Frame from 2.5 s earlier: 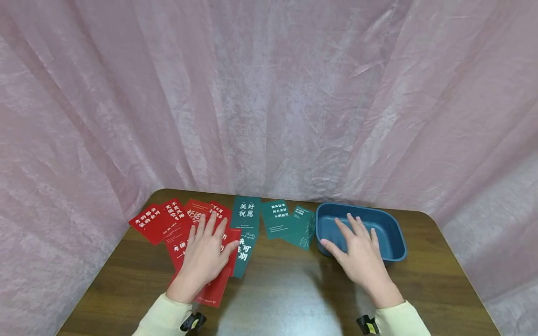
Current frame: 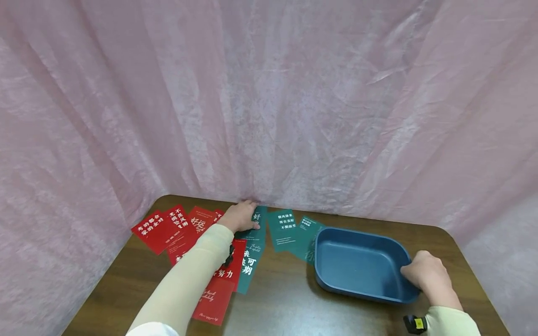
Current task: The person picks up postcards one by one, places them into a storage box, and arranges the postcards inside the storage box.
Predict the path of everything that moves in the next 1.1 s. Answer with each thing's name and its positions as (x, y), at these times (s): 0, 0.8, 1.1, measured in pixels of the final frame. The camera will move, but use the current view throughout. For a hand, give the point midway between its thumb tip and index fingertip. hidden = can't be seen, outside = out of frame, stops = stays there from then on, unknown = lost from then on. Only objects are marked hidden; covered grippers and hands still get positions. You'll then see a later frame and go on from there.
green postcard reading 美好祝愿: (255, 223) (250, 223) (244, 222)
left hand: (257, 215) (249, 212) (240, 203)

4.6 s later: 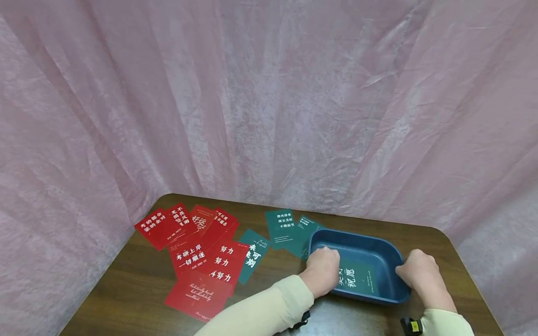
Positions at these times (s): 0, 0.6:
left hand: (330, 268) (324, 242)

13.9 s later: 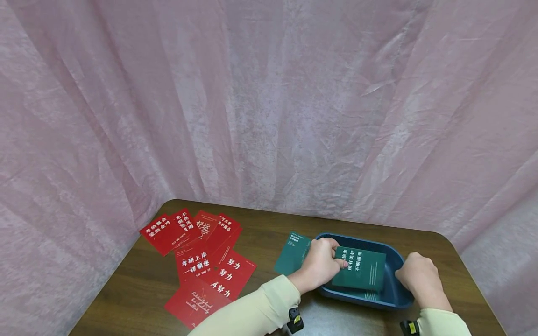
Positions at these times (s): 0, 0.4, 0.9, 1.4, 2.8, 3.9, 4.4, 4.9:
green postcard with three lines of white text: (358, 268) (357, 274) (354, 277) (352, 278) stops
green postcard with handwriting: (293, 255) (293, 255) (293, 255) (293, 255) (293, 255) (292, 259) (289, 262) (281, 263)
left hand: (342, 260) (343, 266) (341, 269) (336, 273) (306, 220) (299, 250) (292, 250) (278, 244)

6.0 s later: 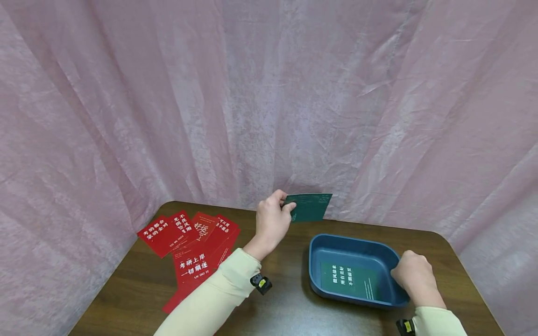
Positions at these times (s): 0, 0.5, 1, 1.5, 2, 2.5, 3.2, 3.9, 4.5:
green postcard with handwriting: (306, 207) (332, 226) (350, 250) (357, 267) (356, 276) (352, 279) stops
left hand: (290, 202) (314, 222) (331, 241) (336, 258) (338, 267) (335, 270) stops

